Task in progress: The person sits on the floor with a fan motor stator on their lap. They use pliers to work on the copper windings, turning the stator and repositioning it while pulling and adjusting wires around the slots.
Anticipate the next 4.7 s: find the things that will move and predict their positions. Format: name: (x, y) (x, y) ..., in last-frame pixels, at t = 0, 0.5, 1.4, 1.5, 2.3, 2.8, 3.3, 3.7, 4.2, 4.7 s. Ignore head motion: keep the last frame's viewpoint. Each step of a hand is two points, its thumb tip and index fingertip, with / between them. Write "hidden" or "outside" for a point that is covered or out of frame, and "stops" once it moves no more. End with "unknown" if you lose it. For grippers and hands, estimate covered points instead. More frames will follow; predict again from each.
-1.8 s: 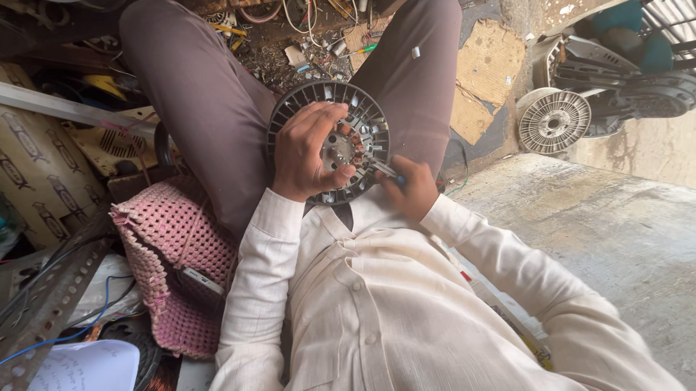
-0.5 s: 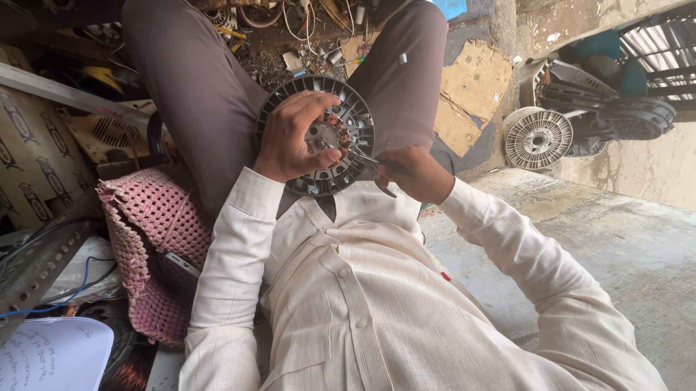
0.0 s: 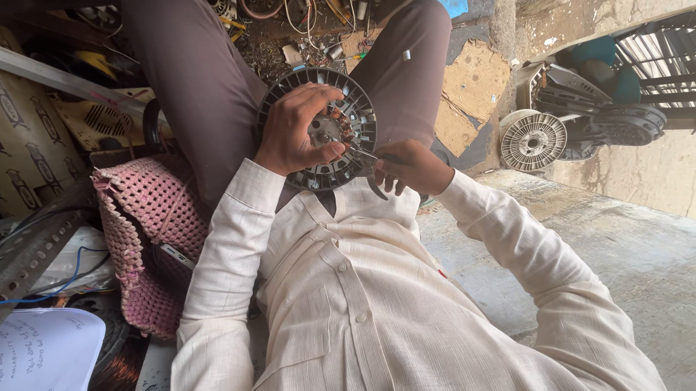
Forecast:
blue-handled pliers: (372, 160) (376, 148) (381, 159) (383, 159) (390, 157) (386, 162) (373, 176) (378, 169) (380, 175) (372, 177)
left hand: (343, 149)/(337, 98) (346, 145)/(337, 95) (347, 150)/(337, 96) (348, 150)/(337, 97) (355, 152)/(344, 99) (356, 158)/(345, 101) (358, 170)/(345, 107) (351, 161)/(340, 103) (363, 172)/(347, 106) (353, 164)/(343, 97)
right hand: (380, 164)/(376, 170) (389, 162)/(378, 151) (379, 170)/(381, 158) (383, 175)/(382, 158) (406, 187)/(385, 173) (390, 191)/(388, 178) (368, 199)/(365, 184) (390, 197)/(367, 182) (382, 199)/(377, 180) (370, 188)/(375, 173)

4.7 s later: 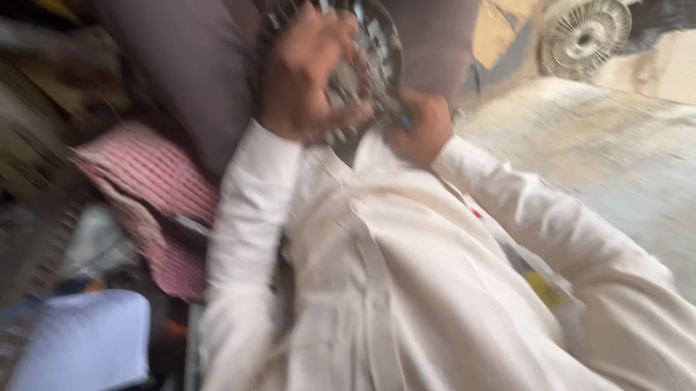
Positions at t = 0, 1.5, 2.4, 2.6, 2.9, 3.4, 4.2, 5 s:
blue-handled pliers: (394, 112) (409, 82) (403, 73) (409, 77) (422, 78) (420, 82) (414, 74) (412, 81)
left hand: (376, 109)/(354, 15) (370, 81)/outside (380, 79)/(347, 7) (380, 83)/(345, 7) (381, 85)/(348, 6) (382, 80)/(348, 6) (384, 84)/(351, 11) (382, 83)/(351, 13)
right hand: (392, 124)/(396, 107) (415, 94)/(415, 90) (415, 84)/(412, 79) (409, 88)/(415, 79) (427, 111)/(420, 75) (428, 96)/(423, 81) (426, 77)/(414, 71) (412, 91)/(408, 83)

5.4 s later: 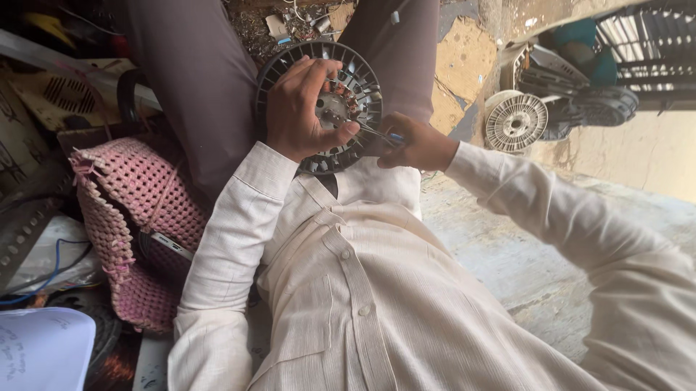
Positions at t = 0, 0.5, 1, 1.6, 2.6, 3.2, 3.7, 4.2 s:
blue-handled pliers: (382, 136) (373, 144) (361, 149) (373, 139) (381, 148) (379, 145) (374, 137) (373, 134)
left hand: (361, 128)/(338, 71) (359, 133)/(337, 70) (344, 135)/(331, 74) (350, 131)/(336, 72) (356, 139)/(337, 76) stops
right hand: (383, 167)/(379, 134) (372, 164)/(376, 154) (357, 162)/(366, 155) (384, 147)/(385, 154) (370, 157)/(385, 151) (383, 158)/(382, 145) (378, 145)/(380, 144) (375, 142)/(375, 141)

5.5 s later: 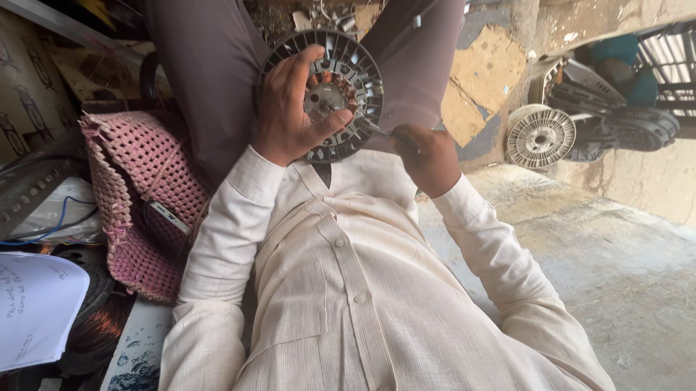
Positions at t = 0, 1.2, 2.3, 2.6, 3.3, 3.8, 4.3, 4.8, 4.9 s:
blue-handled pliers: (387, 135) (390, 131) (403, 125) (403, 128) (383, 148) (380, 143) (380, 138) (382, 131) (384, 132)
left hand: (351, 117)/(320, 49) (373, 113)/(359, 51) (373, 113)/(361, 58) (374, 116)/(361, 62) (375, 131)/(357, 65) (352, 123)/(341, 68) (352, 121)/(341, 71) (355, 113)/(344, 64) (356, 113)/(343, 63)
right hand: (395, 142)/(394, 136) (397, 133)/(399, 123) (419, 144)/(391, 133) (413, 159)/(396, 150) (377, 163)/(384, 155) (377, 156)/(390, 143) (380, 141)/(391, 139) (381, 132)/(389, 130) (380, 131)/(390, 128)

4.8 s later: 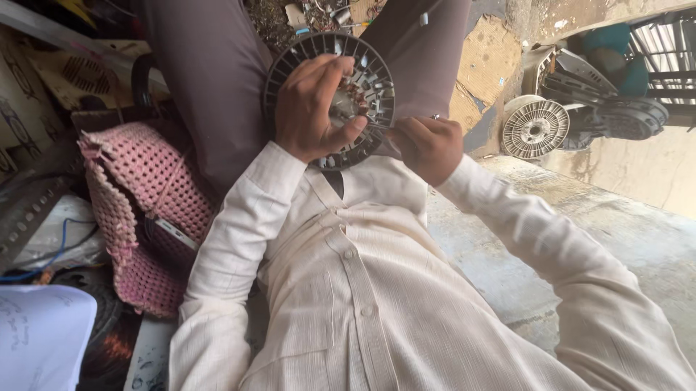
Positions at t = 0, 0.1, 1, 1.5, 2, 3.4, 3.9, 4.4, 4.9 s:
left hand: (367, 121)/(351, 67) (368, 120)/(350, 66) (376, 121)/(356, 62) (375, 123)/(356, 66) (364, 125)/(346, 65) (369, 128)/(353, 75) (370, 129)/(350, 65) (369, 125)/(352, 66) (369, 137)/(354, 68)
right hand: (387, 135)/(396, 133) (386, 134)/(397, 131) (406, 160)/(393, 151) (403, 161)/(401, 147) (377, 151)/(393, 146) (391, 142)/(398, 144) (390, 147)/(394, 147) (379, 159)/(392, 136) (386, 156)/(396, 150)

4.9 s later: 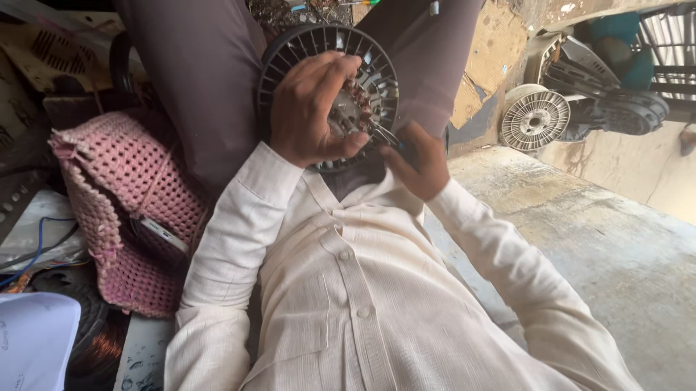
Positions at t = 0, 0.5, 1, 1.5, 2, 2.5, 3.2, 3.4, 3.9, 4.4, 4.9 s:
fan motor stator with copper windings on a round black ribbed base: (335, 104) (335, 107) (333, 105) (334, 90) (346, 83) (346, 71) (343, 67) (336, 84) (335, 86) (354, 72) (352, 64)
blue-handled pliers: (390, 139) (398, 157) (394, 147) (382, 118) (398, 105) (392, 84) (393, 104) (425, 116) (396, 121) (421, 82) (414, 74)
left hand: (370, 135)/(356, 58) (370, 146)/(351, 75) (369, 138)/(353, 63) (369, 106)/(350, 48) (385, 98)/(364, 40) (384, 78)/(361, 25) (389, 61)/(357, 9) (383, 94)/(361, 31) (384, 102)/(370, 29) (402, 83)/(390, 10) (399, 66)/(383, 14)
right hand: (385, 150)/(395, 143) (401, 165)/(400, 153) (400, 159)/(392, 148) (384, 126)/(382, 114) (388, 108)/(393, 84) (381, 87)/(393, 74) (392, 110)/(384, 95) (418, 117)/(416, 107) (403, 131)/(398, 126) (427, 85)/(426, 93) (420, 77)/(420, 68)

